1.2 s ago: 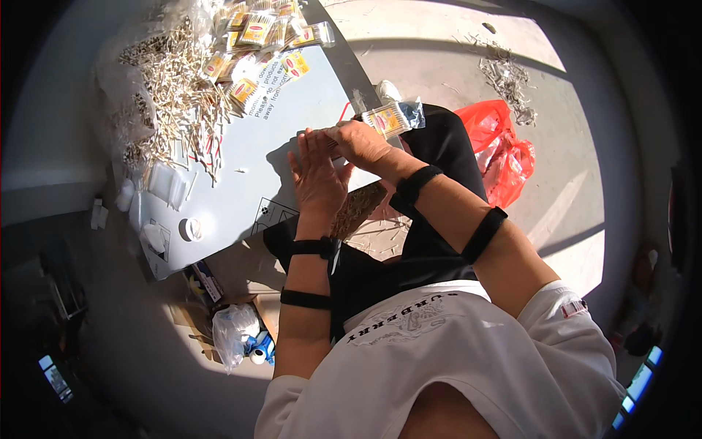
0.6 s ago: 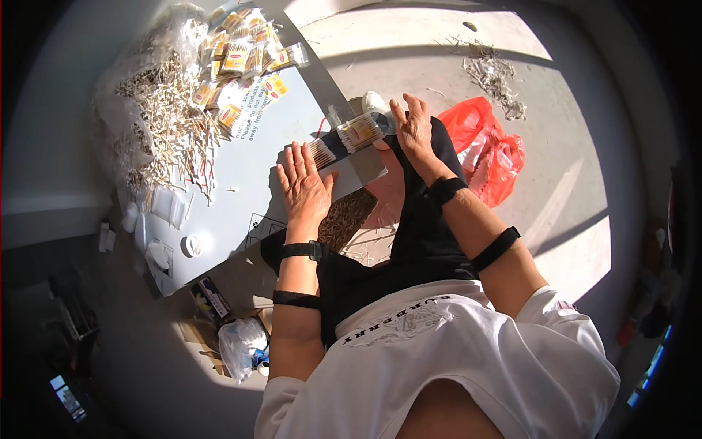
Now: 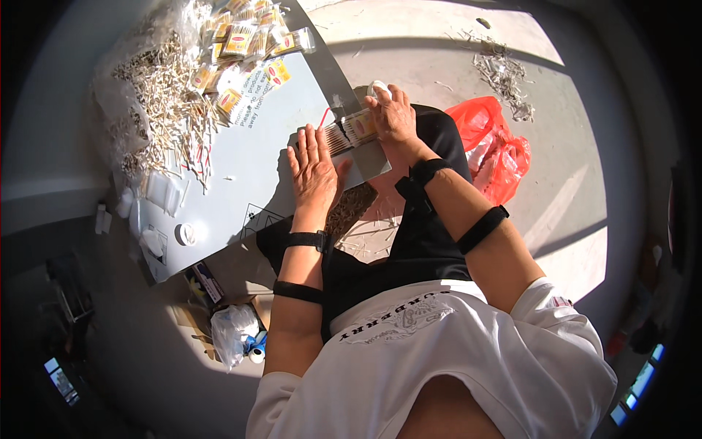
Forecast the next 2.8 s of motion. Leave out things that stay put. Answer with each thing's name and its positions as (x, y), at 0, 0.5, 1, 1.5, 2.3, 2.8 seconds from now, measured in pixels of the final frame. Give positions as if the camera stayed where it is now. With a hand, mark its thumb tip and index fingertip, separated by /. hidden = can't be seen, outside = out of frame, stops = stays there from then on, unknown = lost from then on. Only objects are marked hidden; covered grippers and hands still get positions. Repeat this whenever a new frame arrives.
right hand: (364, 100)/(376, 89) (370, 97)/(375, 111) (369, 97)/(375, 114) (370, 97)/(375, 114) (387, 95)/(379, 107) (370, 104)/(366, 112)

